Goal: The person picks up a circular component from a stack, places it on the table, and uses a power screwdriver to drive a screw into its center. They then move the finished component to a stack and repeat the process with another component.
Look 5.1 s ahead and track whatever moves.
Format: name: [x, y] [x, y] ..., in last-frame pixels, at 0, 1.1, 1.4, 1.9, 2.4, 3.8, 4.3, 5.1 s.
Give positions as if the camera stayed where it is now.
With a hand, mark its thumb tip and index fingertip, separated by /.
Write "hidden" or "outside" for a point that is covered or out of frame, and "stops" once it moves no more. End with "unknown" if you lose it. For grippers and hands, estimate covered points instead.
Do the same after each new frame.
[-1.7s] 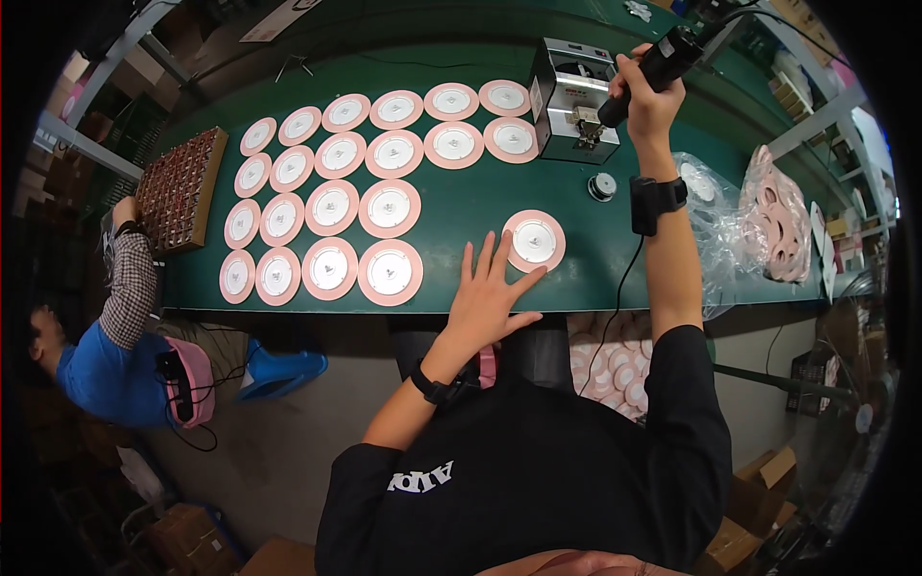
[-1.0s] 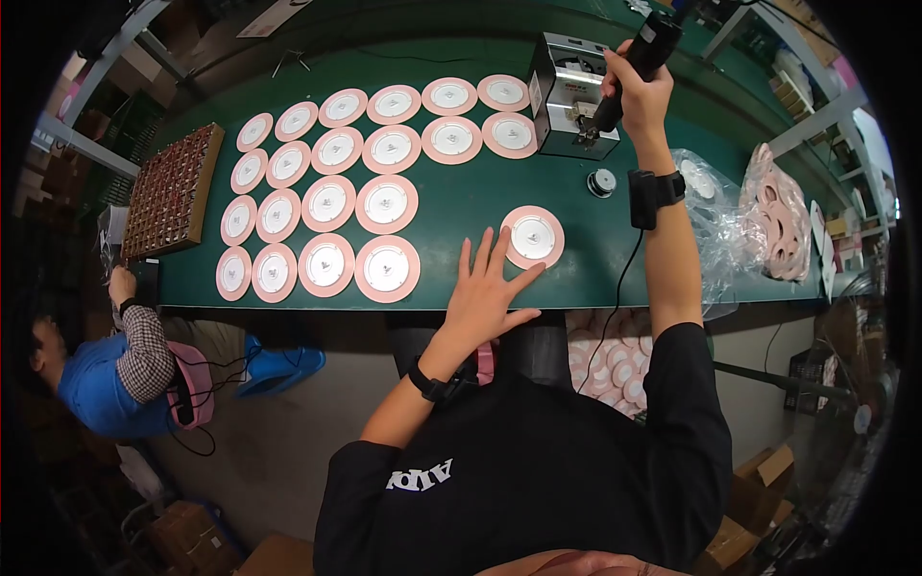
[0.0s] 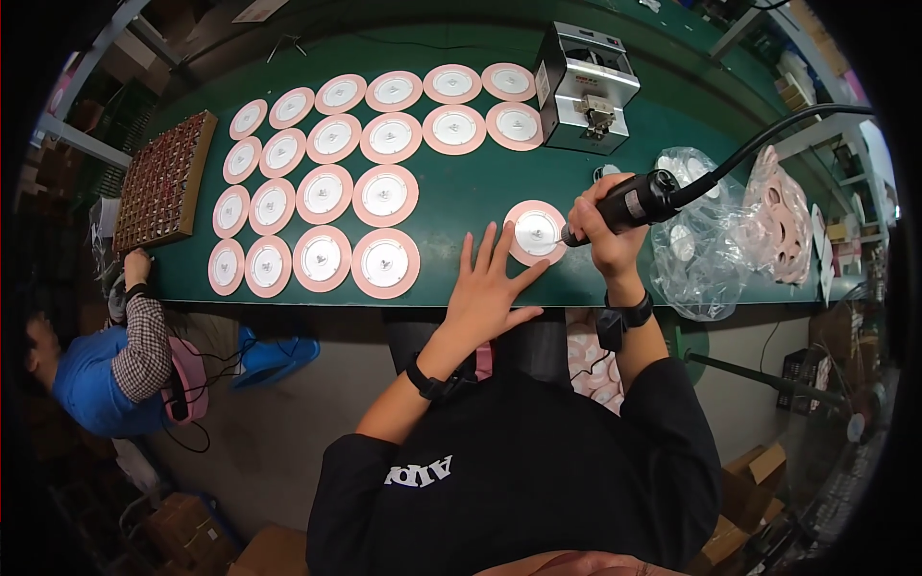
black electric screwdriver: [625, 206] [659, 145] [634, 172] [616, 173] [622, 169] [665, 82] [602, 185] [680, 76]
right hand: [580, 203]/[599, 193] [622, 120]/[636, 111] [593, 162]/[606, 149] [570, 167]/[585, 151] [573, 166]/[587, 145] [636, 68]/[651, 63] [550, 179]/[569, 157] [646, 53]/[659, 44]

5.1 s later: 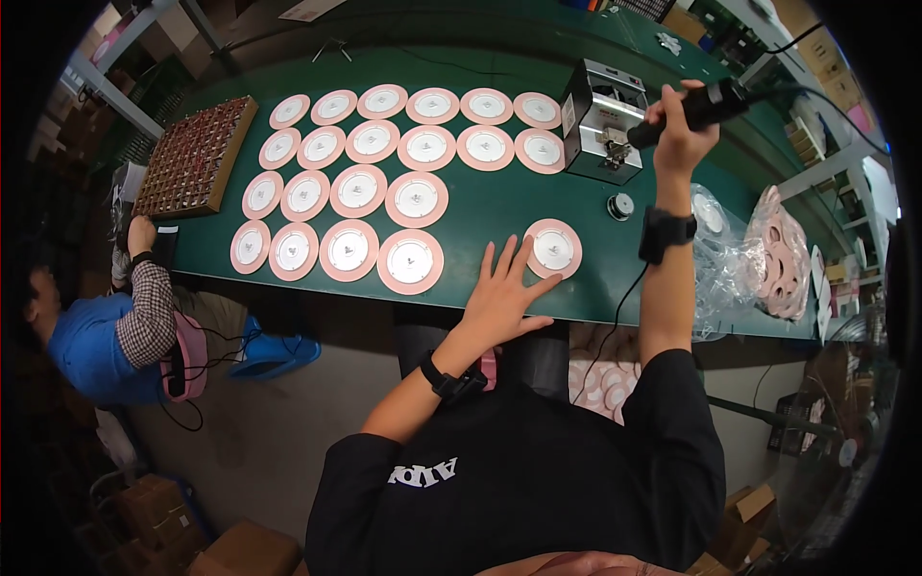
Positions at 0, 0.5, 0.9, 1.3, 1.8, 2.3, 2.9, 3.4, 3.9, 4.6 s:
black electric screwdriver: [690, 112] [667, 191] [615, 229] [607, 227] [609, 228] [604, 227] [611, 207] [712, 208] [691, 103] [661, 207]
pink-rimmed white disc: [540, 150] [540, 150] [540, 150] [540, 150] [540, 150] [540, 150] [540, 150] [540, 150] [552, 153] [558, 235]
pink-rimmed white disc: [486, 147] [486, 147] [486, 147] [486, 147] [486, 147] [486, 147] [486, 147] [484, 149] [496, 158] [496, 226]
right hand: [662, 92]/[674, 84] [632, 177]/[647, 160] [569, 227]/[588, 207] [562, 226]/[580, 207] [565, 226]/[580, 201] [557, 227]/[571, 210] [578, 208]/[592, 192] [684, 188]/[696, 169] [652, 89]/[663, 86] [627, 195]/[644, 184]

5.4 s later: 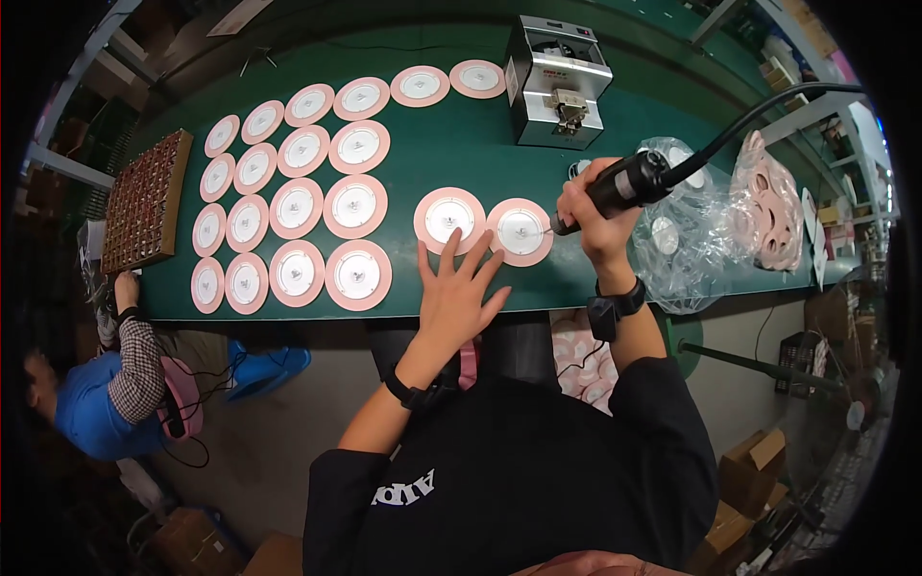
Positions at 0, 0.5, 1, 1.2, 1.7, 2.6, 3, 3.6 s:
black electric screwdriver: [618, 190] [623, 201] [617, 199] [611, 196] [638, 223] [682, 294] [687, 303] [636, 221]
right hand: [568, 191]/[586, 168] [571, 197]/[591, 168] [566, 198]/[585, 170] [561, 195]/[580, 171] [595, 215]/[613, 188] [687, 295]/[696, 253] [697, 305]/[707, 264] [593, 206]/[612, 178]

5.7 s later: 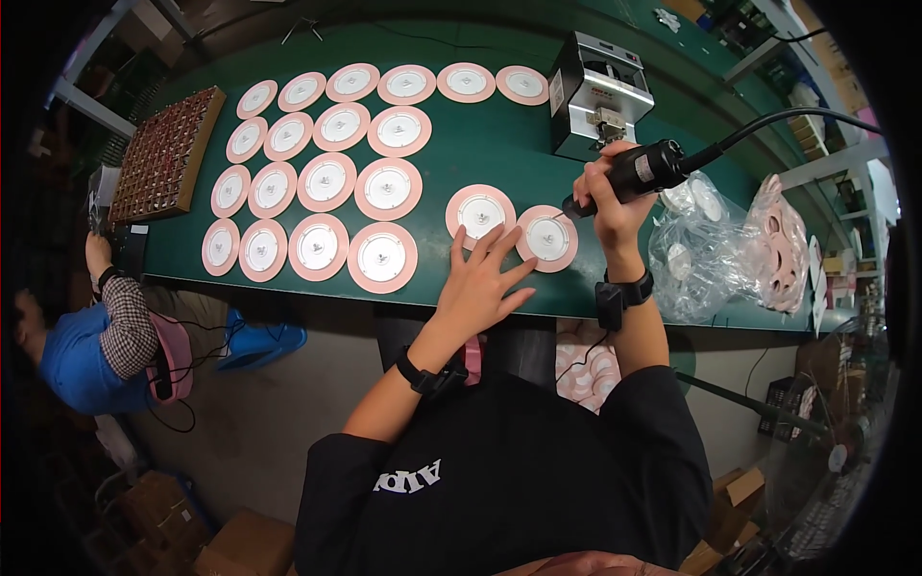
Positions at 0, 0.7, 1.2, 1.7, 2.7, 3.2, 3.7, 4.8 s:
black electric screwdriver: [630, 176] [623, 164] [696, 120] [682, 124] [602, 180] [691, 96] [633, 188] [651, 254]
right hand: [589, 167]/[605, 150] [582, 159]/[599, 153] [655, 99]/[671, 89] [649, 109]/[660, 101] [551, 181]/[570, 166] [667, 68]/[678, 60] [645, 154]/[645, 134] [617, 244]/[636, 214]

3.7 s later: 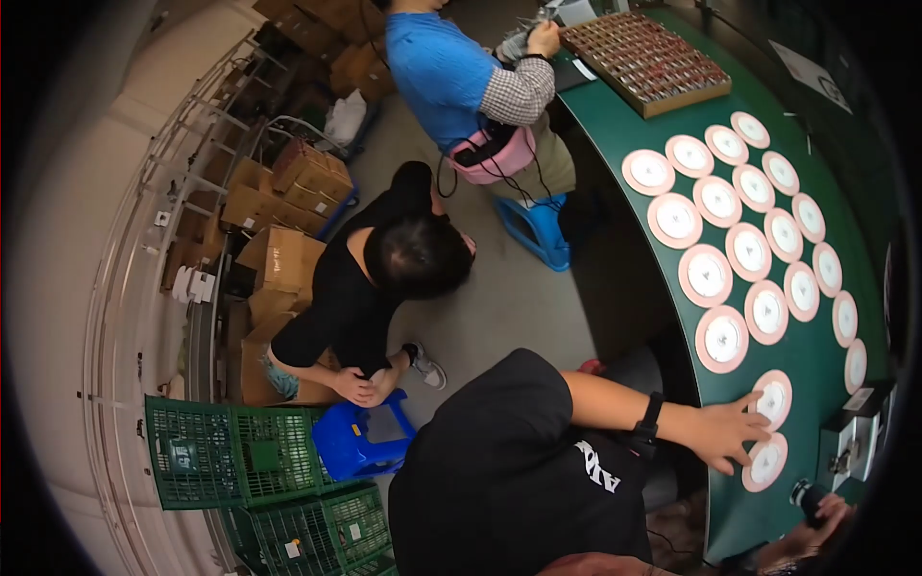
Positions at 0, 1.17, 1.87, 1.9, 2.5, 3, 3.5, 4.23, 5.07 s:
black electric screwdriver: [815, 507] [784, 546] [788, 530] [788, 529] [789, 535] hidden hidden hidden [800, 519]
pink-rimmed white disc: [771, 400] [771, 400] [771, 400] [771, 400] [771, 400] [771, 400] [761, 442] stops
left hand: [724, 474]/[741, 466] [724, 471]/[744, 464] [724, 470]/[745, 461] [724, 470]/[746, 461] [725, 469]/[747, 460] [714, 499]/[739, 490] [726, 460]/[748, 448] unknown

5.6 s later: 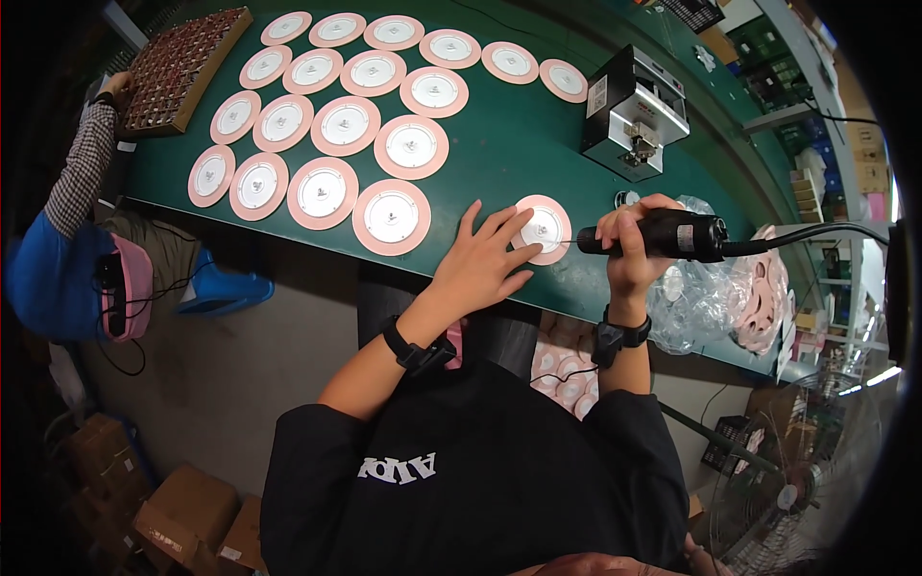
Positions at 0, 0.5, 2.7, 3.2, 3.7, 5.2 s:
black electric screwdriver: [657, 235] [656, 237] hidden [653, 289] [661, 269] [631, 201]
left hand: [527, 274]/[538, 248] [526, 274]/[538, 247] [522, 279]/[517, 272] unknown

